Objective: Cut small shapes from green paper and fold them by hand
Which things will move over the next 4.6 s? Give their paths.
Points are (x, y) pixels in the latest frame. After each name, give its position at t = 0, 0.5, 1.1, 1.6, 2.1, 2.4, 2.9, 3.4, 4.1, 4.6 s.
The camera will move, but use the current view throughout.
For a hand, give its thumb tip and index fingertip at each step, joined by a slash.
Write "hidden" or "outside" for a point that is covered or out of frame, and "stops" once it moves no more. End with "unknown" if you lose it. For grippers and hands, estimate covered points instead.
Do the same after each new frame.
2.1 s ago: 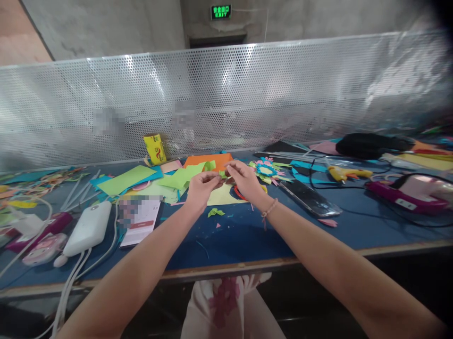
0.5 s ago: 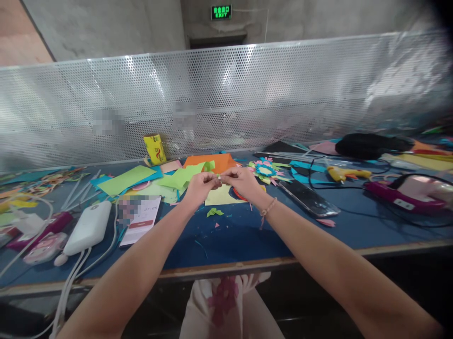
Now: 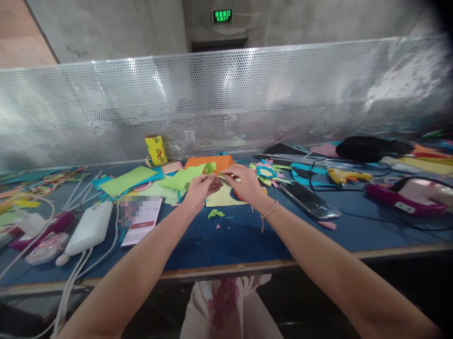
left hand: (219, 173)/(220, 179) (222, 176)/(220, 173) (225, 179)/(218, 178) (221, 180)/(217, 178) (219, 178)/(217, 177) (222, 176)/(218, 175) (223, 180)/(221, 179) (222, 183)/(221, 181) (221, 185)/(221, 182) (223, 188)/(220, 180)
right hand: (225, 175)/(219, 175) (226, 178)/(217, 177) (224, 179)/(221, 179) (225, 181)/(218, 183) (226, 184)/(217, 185) (223, 176)/(219, 174) (225, 179)/(221, 179) (225, 182)/(220, 182) (225, 183)/(218, 183) (225, 187)/(222, 190)

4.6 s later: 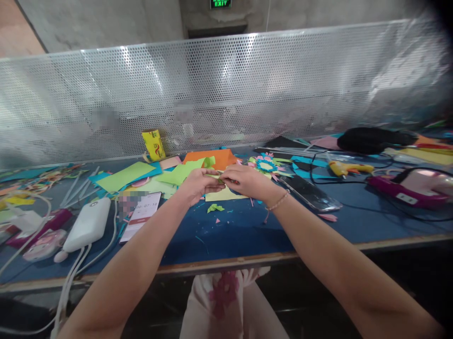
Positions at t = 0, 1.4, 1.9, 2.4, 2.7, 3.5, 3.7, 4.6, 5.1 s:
small folded green paper shape: (217, 175) (218, 174) (217, 173) (217, 174) (219, 174) (225, 185) (225, 204) (228, 208) (228, 208)
large irregular green paper sheet: (182, 172) (182, 172) (182, 172) (182, 172) (182, 172) (195, 167) (195, 167) (200, 157) (204, 168)
red and yellow scissors: (241, 187) (241, 187) (241, 187) (241, 187) (241, 187) (241, 187) (241, 187) (239, 179) (250, 157)
left hand: (223, 182)/(219, 174) (221, 173)/(215, 168) (219, 175)/(210, 171) (221, 175)/(215, 173) (221, 175)/(219, 179) (189, 165)/(191, 161) (186, 171)/(186, 162) (193, 174)/(195, 160) unknown
right hand: (224, 181)/(221, 184) (220, 175)/(221, 175) (217, 175)/(220, 178) (222, 176)/(228, 184) (220, 174)/(228, 182) (222, 187)/(230, 194) (225, 203)/(234, 206) (243, 184)/(245, 185) (240, 156)/(240, 165)

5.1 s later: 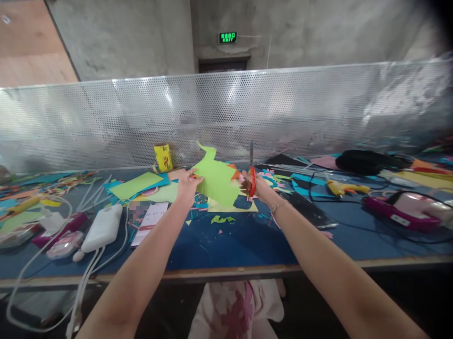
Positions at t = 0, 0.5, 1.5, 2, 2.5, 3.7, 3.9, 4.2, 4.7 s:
large irregular green paper sheet: (210, 181) (213, 193) (187, 154) (193, 158) (197, 167) (199, 170) (201, 173) (201, 170) (204, 171)
red and yellow scissors: (251, 173) (249, 175) (235, 180) (234, 180) (246, 189) (245, 185) stops
right hand: (242, 172)/(242, 180) (240, 172)/(243, 180) (232, 180)/(231, 188) (232, 182)/(229, 188) (244, 192)/(245, 195) (243, 180)/(249, 194) (243, 185)/(249, 196) (244, 187)/(248, 198) unknown

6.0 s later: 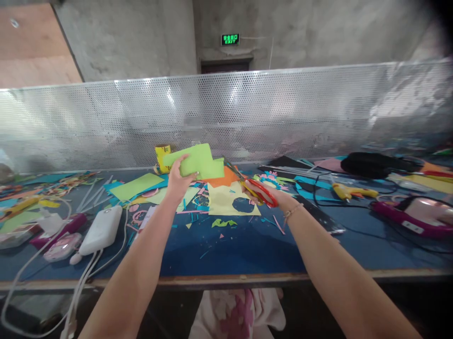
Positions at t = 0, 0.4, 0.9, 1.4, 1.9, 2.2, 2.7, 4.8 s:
large irregular green paper sheet: (194, 163) (183, 152) (191, 156) (192, 157) (195, 157) (200, 160) (199, 161) (176, 190)
red and yellow scissors: (248, 183) (229, 190) (229, 187) (228, 187) (229, 186) (232, 184) (230, 182) (226, 205)
small green paper rectangle: hidden hidden hidden hidden hidden hidden (231, 163) (222, 214)
right hand: (243, 182)/(243, 192) (226, 192)/(227, 199) (227, 189)/(224, 197) (225, 185)/(225, 199) (227, 183)/(226, 199) (232, 181)/(227, 198) (229, 181)/(228, 198) (231, 214)/(232, 210)

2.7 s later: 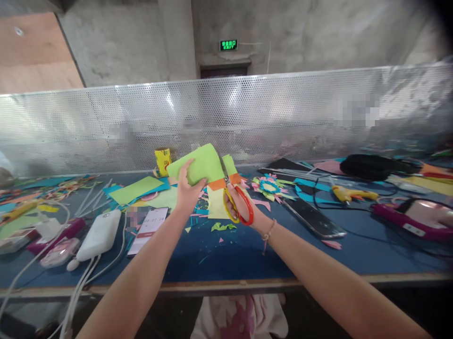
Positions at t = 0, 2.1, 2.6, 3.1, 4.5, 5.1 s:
large irregular green paper sheet: (197, 165) (175, 194) stops
red and yellow scissors: (229, 186) (225, 208) (238, 188) hidden (230, 196) (225, 196)
small green paper rectangle: (230, 166) (222, 217) (224, 193) (202, 175) (205, 178) (207, 179)
left hand: (205, 179)/(194, 160) (219, 219)/(218, 219) (220, 198)/(219, 200) (204, 179)/(198, 181) (204, 178)/(204, 178) (209, 179)/(203, 183)
right hand: (229, 184)/(228, 201) (231, 217)/(232, 213) (225, 194)/(236, 193) unknown

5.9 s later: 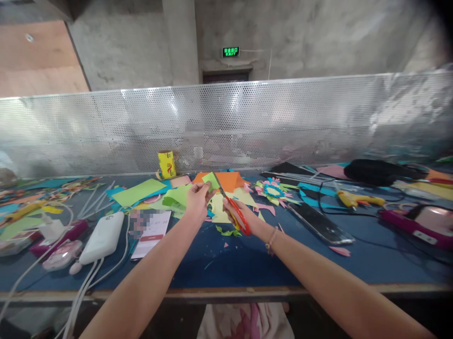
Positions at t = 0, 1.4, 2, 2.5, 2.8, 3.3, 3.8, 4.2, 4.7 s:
left hand: (211, 182)/(205, 188) (215, 184)/(209, 186) (216, 184)/(210, 188) (217, 186)/(212, 190) (218, 186)/(212, 188) (213, 184)/(207, 181) (210, 184)/(207, 183) (209, 184)/(206, 178) (215, 183)/(211, 183)
right hand: (221, 202)/(227, 211) (221, 198)/(229, 209) (222, 198)/(228, 210) (224, 197)/(231, 208) (226, 194)/(230, 206) (228, 198)/(232, 206) (226, 201)/(231, 206) stops

